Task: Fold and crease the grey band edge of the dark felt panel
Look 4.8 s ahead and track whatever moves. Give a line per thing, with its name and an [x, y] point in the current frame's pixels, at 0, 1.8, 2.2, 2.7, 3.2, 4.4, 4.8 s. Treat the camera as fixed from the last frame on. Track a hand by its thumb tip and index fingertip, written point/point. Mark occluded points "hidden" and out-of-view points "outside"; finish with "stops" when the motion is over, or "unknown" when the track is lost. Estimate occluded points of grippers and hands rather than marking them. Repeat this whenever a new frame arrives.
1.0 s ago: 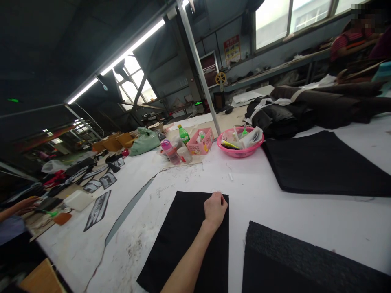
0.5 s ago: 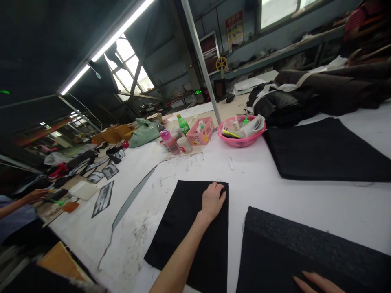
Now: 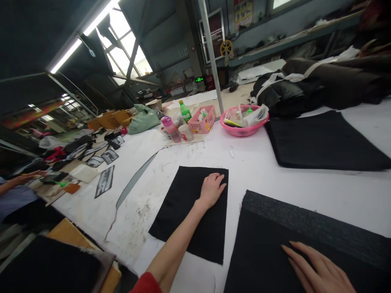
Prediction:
dark felt panel with grey band: [299, 260] [299, 260] [308, 285] [311, 282] [311, 284] outside [311, 285]
left hand: [224, 185]/[225, 177] outside [247, 253]/[249, 244] [247, 226]/[244, 227] [246, 225]/[238, 218] [254, 226]/[249, 223] [252, 223]/[249, 220]

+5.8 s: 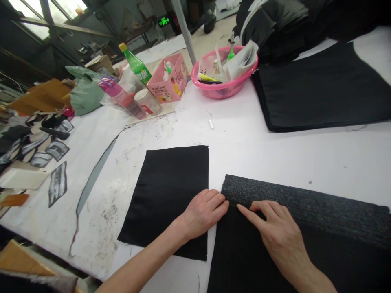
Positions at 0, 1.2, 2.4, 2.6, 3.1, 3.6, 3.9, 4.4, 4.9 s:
dark felt panel with grey band: [301, 260] [312, 283] outside outside outside outside stops
left hand: [225, 207]/[228, 205] [229, 219]/[236, 207] [239, 223]/[254, 212] [241, 224]/[257, 213] [255, 227]/[270, 216] [264, 228]/[279, 217] [263, 228]/[281, 219] [276, 232]/[290, 222] [285, 236]/[303, 226]
right hand: [258, 215]/[240, 205] [252, 213]/[238, 206] [296, 228]/[276, 219] [299, 229]/[278, 220] [304, 230]/[283, 221] [321, 233]/[299, 225] [322, 236]/[299, 227] [330, 240]/[305, 229] [341, 244]/[317, 233]

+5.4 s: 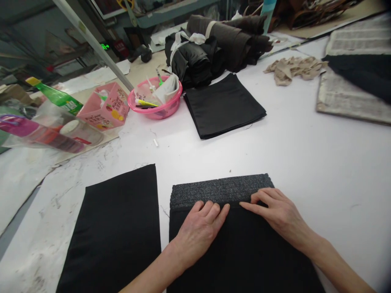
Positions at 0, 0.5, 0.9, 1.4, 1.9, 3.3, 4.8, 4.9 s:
left hand: [216, 219]/[230, 206] [225, 219]/[238, 205] [232, 218]/[244, 205] [238, 217]/[248, 203] [245, 215]/[254, 203] [257, 215]/[261, 206] [267, 217]/[267, 212] [269, 218]/[268, 213]
right hand: [257, 206]/[242, 204] [256, 207]/[243, 204] [267, 205]/[253, 204] [273, 205]/[259, 202] [280, 204]/[264, 202] [285, 204]/[273, 198] [290, 205]/[280, 202] [290, 205]/[280, 201]

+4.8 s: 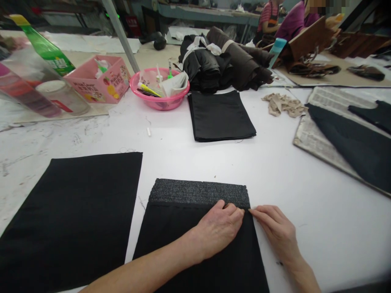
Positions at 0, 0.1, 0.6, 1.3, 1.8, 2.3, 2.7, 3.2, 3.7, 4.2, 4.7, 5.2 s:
dark felt panel with grey band: [198, 252] [198, 252] [198, 252] [198, 253] [199, 252] [199, 252] [199, 254] [199, 256] [196, 264] [196, 266] stops
left hand: [239, 223]/[239, 219] [240, 223]/[240, 219] [241, 222]/[244, 216] [242, 222]/[246, 215] [245, 222]/[247, 216] [245, 222]/[248, 216] [241, 222]/[242, 215] [180, 224]/[192, 210] [160, 222]/[167, 220] [163, 221]/[167, 222] [169, 221]/[173, 219] [196, 220]/[194, 220]
right hand: [258, 216]/[251, 212] [258, 216]/[251, 211] [260, 218]/[251, 211] [260, 217]/[252, 212] [261, 220]/[253, 211] [263, 221]/[255, 211] [252, 224]/[249, 208] [250, 222]/[246, 208] [235, 220]/[235, 212] [236, 219]/[240, 215] [241, 227]/[242, 223] [244, 228]/[247, 222]

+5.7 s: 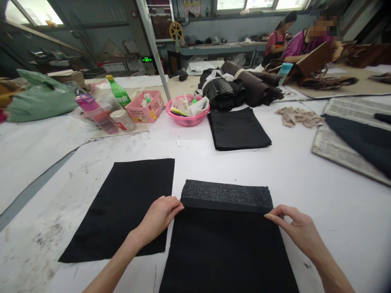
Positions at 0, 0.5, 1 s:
left hand: [183, 207]/[182, 212] [180, 206]/[178, 213] [246, 220]/[250, 203]
right hand: [266, 215]/[272, 218] [273, 214]/[276, 220] [276, 219]/[277, 223]

